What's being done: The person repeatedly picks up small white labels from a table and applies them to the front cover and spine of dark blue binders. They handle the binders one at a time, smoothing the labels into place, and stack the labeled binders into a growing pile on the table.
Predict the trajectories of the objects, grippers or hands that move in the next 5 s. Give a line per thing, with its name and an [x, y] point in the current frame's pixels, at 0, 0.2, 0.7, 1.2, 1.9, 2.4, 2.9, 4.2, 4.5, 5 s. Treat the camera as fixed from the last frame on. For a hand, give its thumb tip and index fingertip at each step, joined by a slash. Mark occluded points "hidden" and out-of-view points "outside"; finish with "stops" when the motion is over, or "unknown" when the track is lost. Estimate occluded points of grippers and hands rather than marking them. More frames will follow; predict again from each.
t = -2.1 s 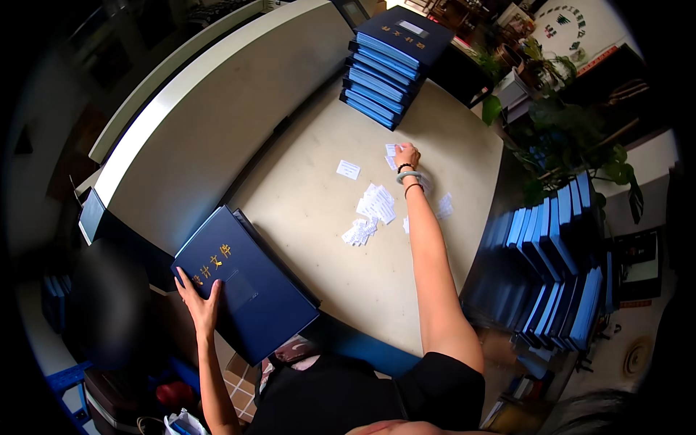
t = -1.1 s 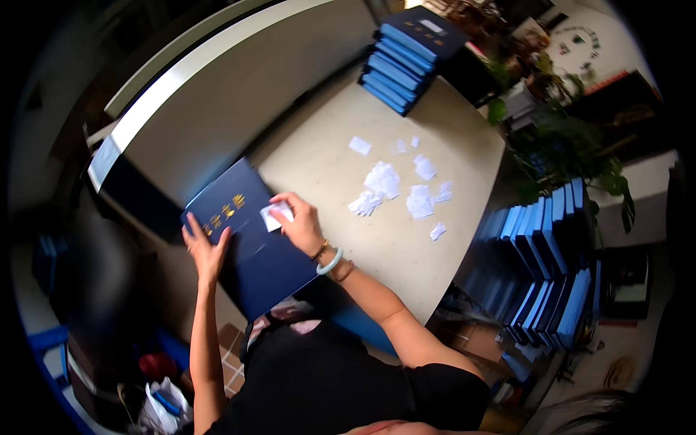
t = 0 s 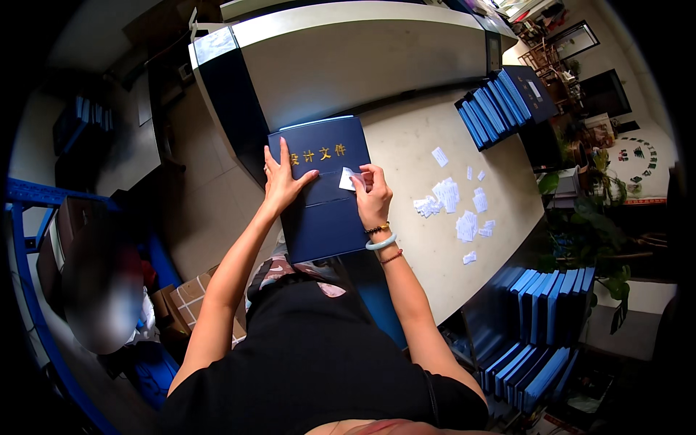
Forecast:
dark blue binder with gold lettering: [323, 188] [324, 188] [326, 189] [328, 188] [323, 189] [308, 192] [323, 186] [322, 180] [334, 177] [350, 169]
white rectangular paper label: [350, 179] [350, 185] [341, 185] [330, 188] [321, 190] [300, 197] [314, 190] [326, 180] [347, 183] hidden
narrow white paper label: [481, 175] [481, 175] [481, 175] [481, 175] [481, 175] [481, 175] [486, 176] [360, 246] [344, 263] [336, 167]
right hand: [354, 178]/[363, 168] [351, 182]/[363, 171] [342, 184]/[355, 165] [338, 188]/[342, 160] [411, 166]/[412, 155] [477, 182]/[480, 177] [473, 177]/[479, 176] [359, 244]/[355, 245] [346, 264]/[347, 268] [340, 167]/[337, 147]

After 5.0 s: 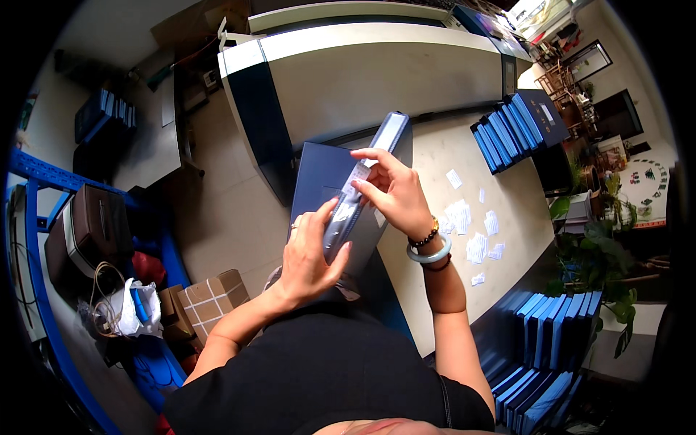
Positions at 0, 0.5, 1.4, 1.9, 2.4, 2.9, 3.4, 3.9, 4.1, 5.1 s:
dark blue binder with gold lettering: [368, 185] [371, 186] [382, 192] [386, 193] [385, 194] [384, 195] [370, 193] [338, 194] [350, 199] [457, 189]
white rectangular paper label: hidden hidden hidden hidden hidden hidden [383, 205] [338, 194] [352, 202] [463, 192]
narrow white paper label: [357, 179] [349, 188] [370, 208] [370, 219] [366, 231] [364, 240] [334, 215] hidden hidden hidden
left hand: [343, 243]/[334, 198] [349, 249]/[345, 207] [359, 256]/[351, 208] [361, 256]/[351, 206] [362, 256]/[350, 204] [361, 258]/[352, 205] [331, 245]/[318, 180] [305, 214]/[301, 199] [316, 222]/[307, 196] [438, 78]/[466, 118]
right hand: [359, 183]/[356, 164] [354, 191]/[349, 174] [369, 205]/[371, 192] [380, 204]/[379, 197] [376, 212]/[375, 208] [378, 217]/[379, 219] [396, 198]/[401, 181] [355, 247]/[378, 217] [390, 219]/[436, 182] [502, 215]/[487, 204]

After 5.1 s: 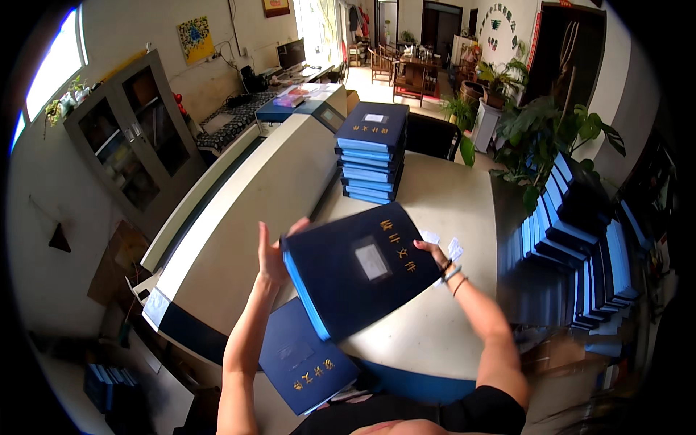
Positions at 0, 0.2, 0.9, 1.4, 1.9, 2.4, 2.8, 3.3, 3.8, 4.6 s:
dark blue binder with gold lettering: [364, 264] [368, 167] [371, 118] [365, 115] [375, 117] [376, 114] [374, 119] [361, 117] [371, 116] [376, 113]
white rectangular paper label: [371, 261] [382, 161] [372, 113] [365, 108] [374, 109] [373, 108] [370, 113] [358, 111] [368, 112] [377, 109]
left hand: [260, 224]/[308, 222] [239, 203]/[273, 185] [300, 358]/[277, 340] stops
right hand: [414, 241]/[397, 246] [414, 205]/[400, 198] [361, 122]/[365, 145] [355, 134]/[365, 126] [385, 145]/[388, 124] [351, 133]/[367, 119] [374, 139]/[368, 134] [371, 114]/[369, 106] [348, 140]/[344, 136] [384, 137]/[386, 125]

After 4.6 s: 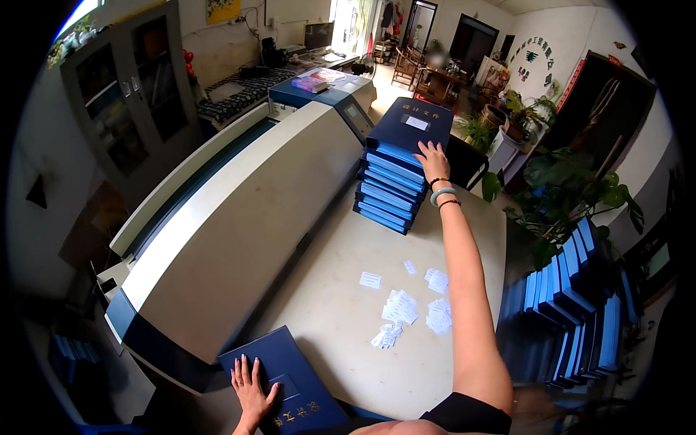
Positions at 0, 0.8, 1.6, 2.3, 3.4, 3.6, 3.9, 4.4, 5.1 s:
dark blue binder with gold lettering: [281, 384] [280, 389] [291, 402] [301, 397] [300, 387] [301, 386] [308, 383] [312, 378] [313, 381]
white rectangular paper label: [370, 279] [370, 279] [370, 279] [370, 279] [366, 277] [366, 276] [361, 298] [341, 385] [327, 380]
right hand: [415, 155]/[420, 142] [363, 262]/[366, 246] [361, 365]/[357, 359] [390, 382]/[382, 380] [365, 272]/[376, 263] [364, 279]/[375, 268] [356, 302]/[362, 284] [340, 379]/[339, 366] [329, 363]/[334, 347]

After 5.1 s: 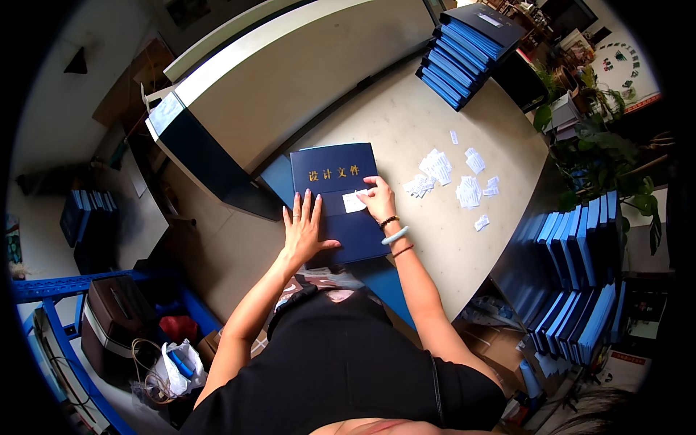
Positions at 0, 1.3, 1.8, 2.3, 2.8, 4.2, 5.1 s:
dark blue binder with gold lettering: [339, 204] [339, 204] [339, 204] [339, 204] [339, 204] [339, 204] [343, 186]
white rectangular paper label: [355, 201] [346, 203] [340, 206] [338, 207] [340, 206] [336, 211] [351, 191]
narrow white paper label: [454, 137] [454, 137] [454, 137] [454, 137] [454, 137] [452, 139] [409, 120]
right hand: [357, 195]/[366, 180] [353, 203]/[363, 188] [352, 206]/[358, 189] [350, 206]/[356, 192] [349, 206]/[356, 194] [456, 145]/[458, 135] [413, 119]/[411, 110]

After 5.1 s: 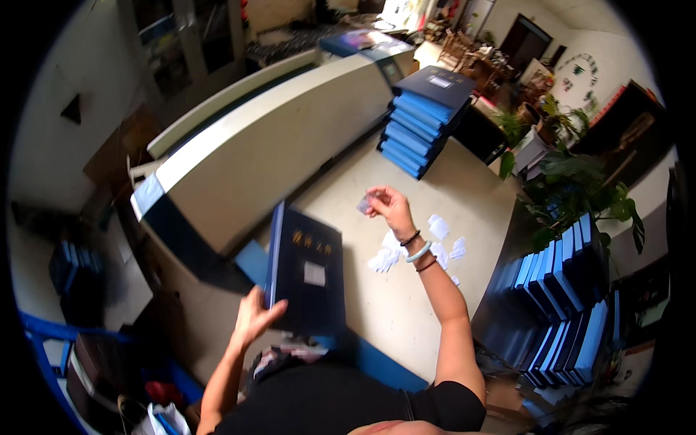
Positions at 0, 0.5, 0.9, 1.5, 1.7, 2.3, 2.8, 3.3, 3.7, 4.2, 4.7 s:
dark blue binder with gold lettering: [306, 271] [318, 256] [314, 256] [312, 255] [313, 256] [315, 258] [319, 261] [317, 259] [303, 265] [325, 279] [420, 96]
white rectangular paper label: [314, 274] hidden hidden hidden hidden hidden hidden hidden [311, 270] [328, 295] [414, 85]
narrow white paper label: [364, 202] [306, 251] [302, 261] [300, 268] [301, 273] [301, 280] [307, 284] [304, 281] hidden hidden hidden
left hand: [287, 304]/[268, 303] [317, 295]/[290, 287] [316, 295]/[287, 287] [317, 296]/[288, 287] [318, 296]/[289, 287] [320, 298]/[292, 289] [322, 298]/[296, 288] [320, 297]/[292, 269] [285, 267]/[277, 248] [299, 292]/[303, 254] [255, 219]/[252, 201]
right hand: [368, 201]/[366, 191] [308, 251]/[303, 238] [305, 260]/[303, 247] [308, 256]/[306, 251] [307, 258]/[304, 253] [311, 267]/[312, 264] [315, 266]/[318, 265] [317, 266]/[313, 263] [333, 273]/[329, 250] [369, 252]/[344, 228] [461, 81]/[466, 90]

